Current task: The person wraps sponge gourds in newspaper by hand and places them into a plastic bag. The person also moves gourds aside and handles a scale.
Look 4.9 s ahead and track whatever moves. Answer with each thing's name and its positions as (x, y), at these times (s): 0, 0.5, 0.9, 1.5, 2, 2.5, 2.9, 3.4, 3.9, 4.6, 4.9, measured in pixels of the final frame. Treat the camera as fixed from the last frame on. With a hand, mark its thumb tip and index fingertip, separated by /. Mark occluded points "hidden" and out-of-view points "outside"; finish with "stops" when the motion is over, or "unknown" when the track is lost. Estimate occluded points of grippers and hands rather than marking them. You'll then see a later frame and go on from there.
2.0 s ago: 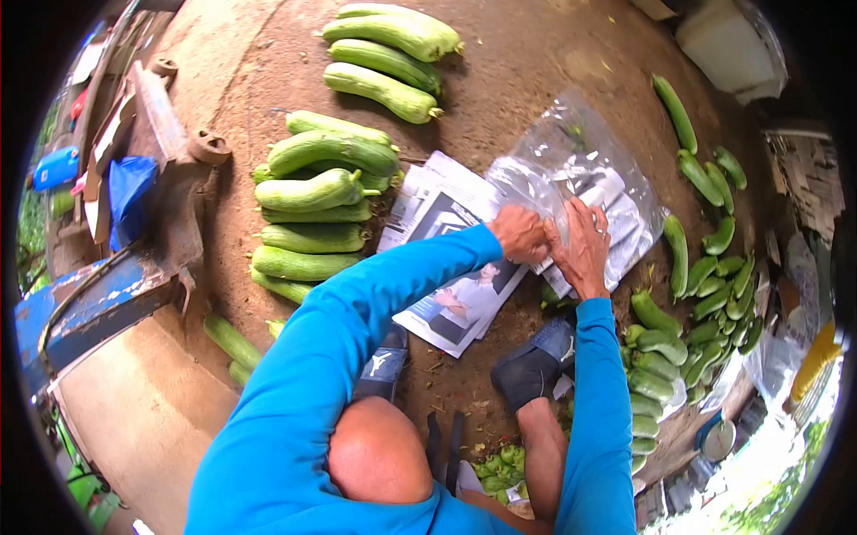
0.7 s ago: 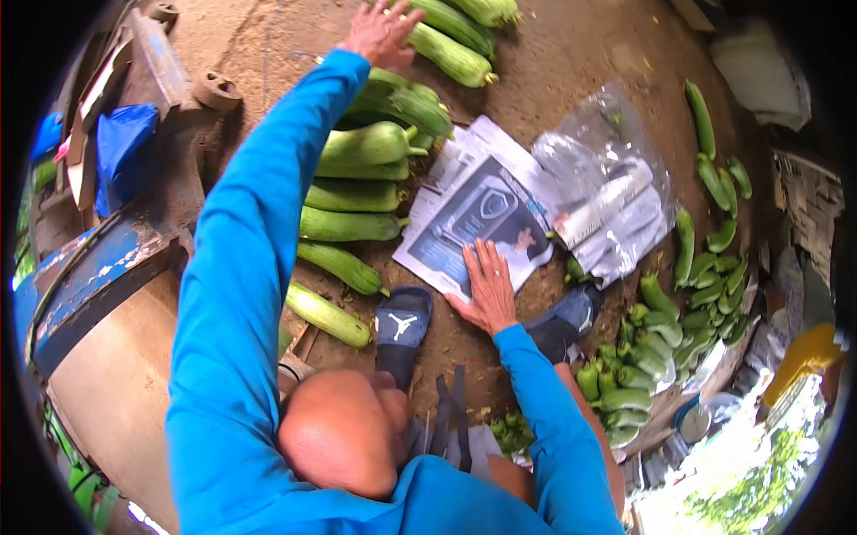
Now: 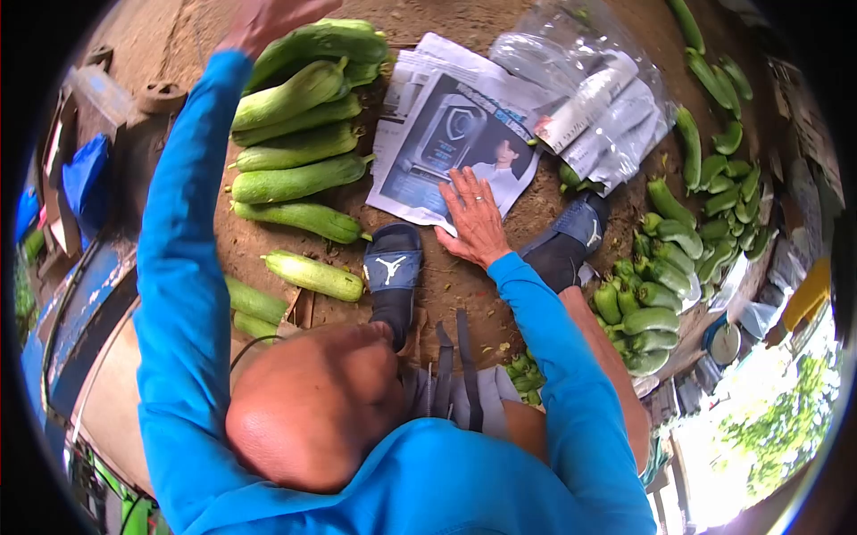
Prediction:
pale green sponge gourd: (416, 77) (464, 194) (475, 183) (461, 204) (462, 204) (468, 190) (463, 174) (462, 195) (473, 160) (507, 195) (481, 123)
newspaper sheet with dark blue advert: (453, 147) (470, 152) (481, 144) (474, 161) (474, 162) (476, 153) (476, 148) (462, 177) (473, 160) (507, 195) (480, 124)
left hand: (347, 5)/outside (439, 205)/(436, 168) (448, 195)/(451, 153) (437, 225)/(436, 183) (439, 216)/(448, 186) (459, 209)/(464, 177) (453, 195)/(483, 157) (448, 212)/(456, 179) (439, 205)/(465, 170) (457, 207)/(502, 156) (445, 165)/(459, 97)
right hand: (439, 226)/(442, 179) (446, 246)/(450, 241) (465, 239)/(469, 234) (473, 234)/(479, 229) (478, 231)/(484, 225) (490, 202)/(497, 200) (498, 161)/(506, 165) (466, 221)/(477, 199) (478, 177)/(499, 144) (523, 164)/(509, 229) (539, 120)/(554, 108)

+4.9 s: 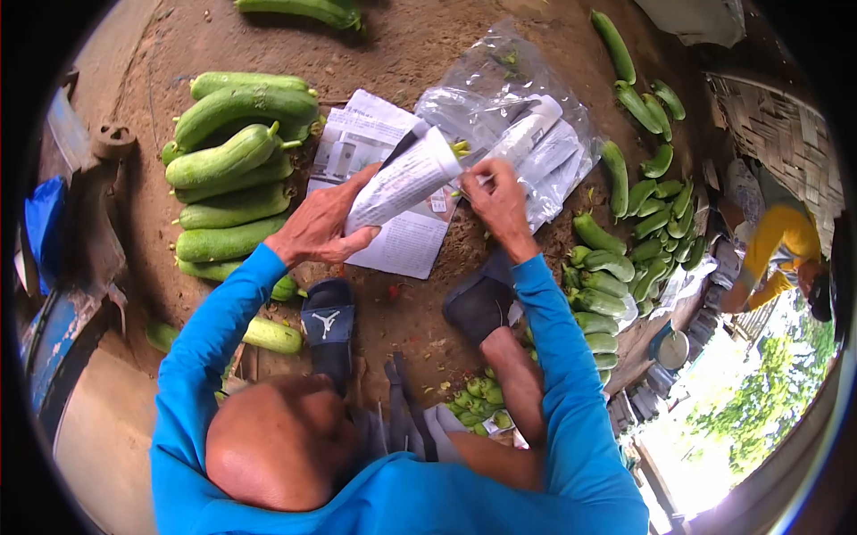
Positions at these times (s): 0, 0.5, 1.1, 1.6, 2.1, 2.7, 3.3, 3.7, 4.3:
pale green sponge gourd: (402, 185) (451, 167) (497, 119) (490, 122) (486, 124) (486, 124) hidden hidden hidden
newspaper sheet with dark blue advert: (402, 185) (448, 168) (496, 120) (490, 123) stops
darker green sponge gourd: (300, 7) (300, 7) (300, 7) (300, 7) (311, 5) (305, 9) (302, 56) (287, 63) (287, 63)
newspaper sheet with appliance photo: (388, 214) (388, 214) (388, 214) (388, 214) (388, 214) (388, 214) (371, 195) (387, 200) (356, 193)
left hand: (368, 231)/(381, 162) (446, 183)/(448, 137) (483, 134)/(476, 133) (447, 138)/(445, 128) outside (290, 22)/outside (281, 59)/(288, 10) (351, 218)/(368, 188) (326, 245)/(328, 235)
right hand: (458, 177)/(474, 162) (514, 120)/(526, 118) (497, 126)/(512, 106) (483, 127)/(505, 106) (375, 261)/(379, 220) (380, 267)/(381, 219) (376, 265)/(383, 257) (393, 253)/(399, 249) (363, 246)/(370, 235)

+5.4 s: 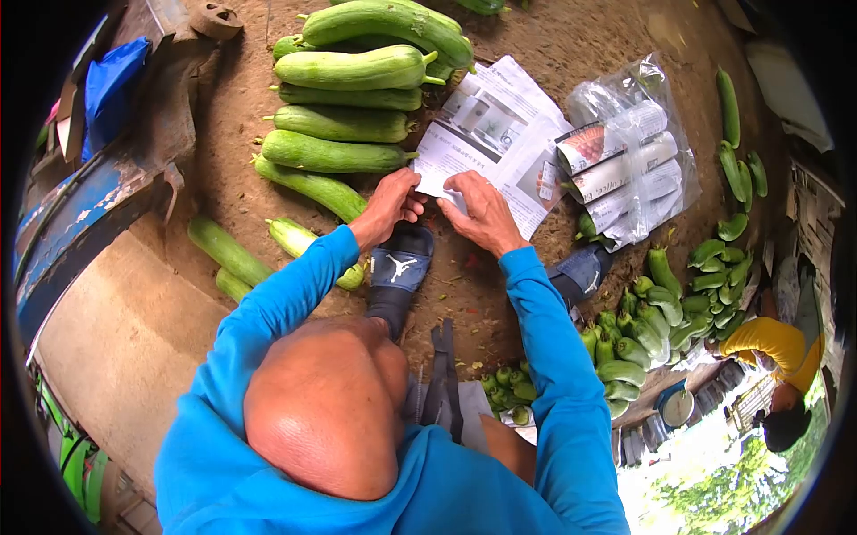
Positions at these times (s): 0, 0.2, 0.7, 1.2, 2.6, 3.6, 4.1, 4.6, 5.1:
newspaper sheet with appliance photo: (491, 150) (488, 151) (494, 158) (500, 169) (483, 194) (495, 193) (501, 190) (510, 184) (518, 182)
left hand: (419, 168)/(426, 180) (422, 178)/(428, 187) (433, 195)/(433, 213) (408, 190)/(409, 206) (443, 233)/(445, 237) (447, 241)/(426, 244) (435, 176)/(431, 197) (441, 192)/(431, 209) (331, 94)/(338, 45)
right hand: (448, 197)/(455, 188) (440, 205)/(447, 199) (440, 216)/(450, 213) (503, 246)/(504, 225) (447, 251)/(458, 235) (468, 220)/(476, 230) (478, 256)/(493, 259) (444, 238)/(458, 213) (482, 247)/(485, 232)

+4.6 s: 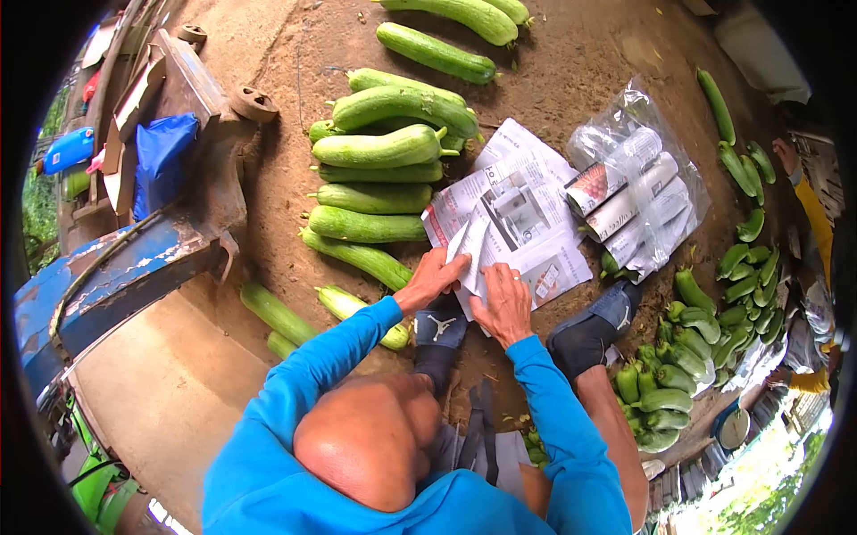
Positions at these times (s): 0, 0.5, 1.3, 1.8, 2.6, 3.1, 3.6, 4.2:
darker green sponge gourd: (435, 53) (435, 53) (448, 57) (502, 52) (522, 280) (517, 281) (537, 251) (539, 229)
newspaper sheet with appliance photo: (516, 230) (525, 229) (524, 241) (523, 241) (530, 259) (536, 254) (543, 244) (536, 224)
left hand: (469, 251)/(462, 268) (364, 173)/(364, 130) (422, 71)/(448, 36) (471, 76)/(487, 23) (503, 287)/(528, 263) (509, 275)/(517, 258) (507, 273)/(542, 246) (516, 276)/(531, 258)
right hand: (477, 293)/(487, 269) (514, 298)/(514, 284) (503, 302)/(509, 285) (506, 302)/(511, 288) (500, 318)/(509, 308) (520, 305)/(525, 295) (544, 260)/(553, 249) (539, 255)/(565, 224)

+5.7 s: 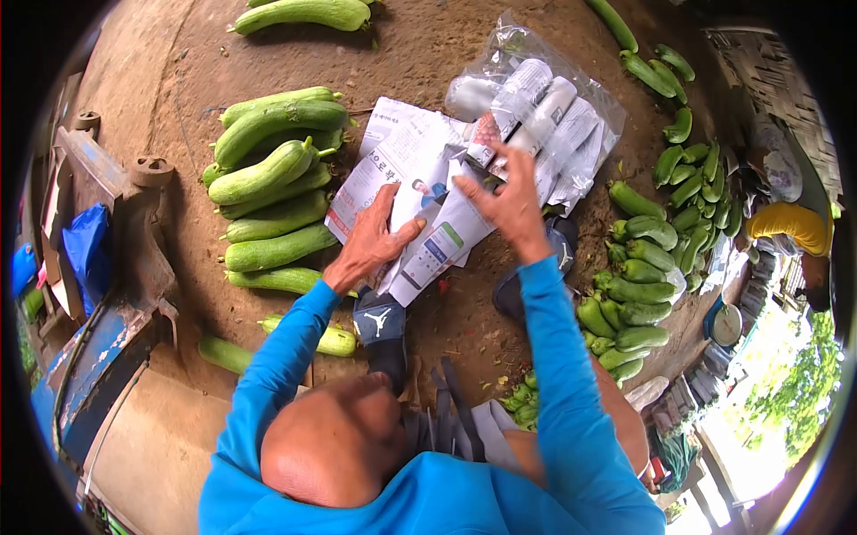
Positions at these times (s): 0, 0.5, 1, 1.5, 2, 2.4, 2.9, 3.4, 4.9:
darker green sponge gourd: (426, 207) (477, 156) (493, 80) (487, 80) hidden hidden hidden hidden hidden
newspaper sheet with appliance photo: (426, 207) (474, 159) (487, 81) (486, 82) (468, 98) stops
pale green sponge gourd: (264, 175) (264, 175) (264, 175) (264, 175) (264, 175) (265, 175) (267, 194) (278, 194) (268, 201)
newspaper sheet with phone advert: (408, 227) (408, 227) (408, 227) (408, 227) (400, 195) (388, 209) (409, 219) (440, 239) (449, 258)
left hand: (421, 219)/(403, 186) (474, 175)/(465, 140) (494, 99)/(468, 84) (483, 110)/(457, 83) (407, 196)/(409, 179) (269, 199)/(255, 158) (239, 191)/(232, 161) (288, 224)/(270, 185) (384, 208)/(385, 192)
right hand: (457, 177)/(493, 147) (527, 106)/(529, 90) (506, 106)/(509, 87) (497, 127)/(503, 103) (398, 236)/(400, 197) (371, 275)/(383, 231) (368, 267)/(383, 229) (388, 263)/(392, 256) (406, 299)/(423, 265)

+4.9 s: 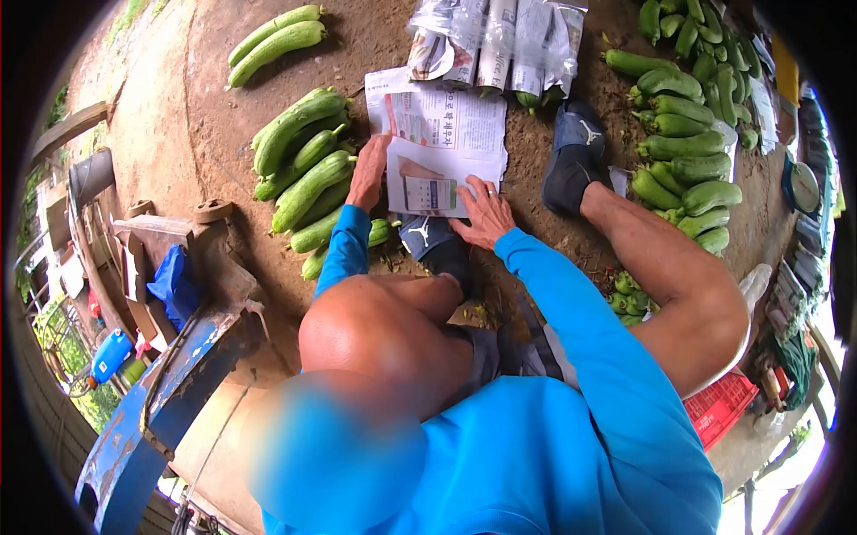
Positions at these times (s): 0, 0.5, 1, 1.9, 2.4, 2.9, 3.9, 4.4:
newspaper sheet with phone advert: (445, 150) (433, 168) (425, 165) (425, 164) (426, 162) (425, 162) (425, 161) (421, 167)
left hand: (392, 145)/(393, 137) (382, 198)/(387, 201) (348, 194)/(376, 190) (393, 232)/(398, 230) (391, 232)/(397, 231) (390, 232)/(396, 231) (384, 215)/(401, 234) (310, 205)/(289, 182)
right hand: (454, 224)/(459, 189) (427, 229)/(426, 196) (416, 219)/(417, 208) (413, 229)/(416, 209) (411, 228)/(416, 208) (411, 226)/(416, 207) (409, 214)/(412, 206) (411, 221)/(414, 210)

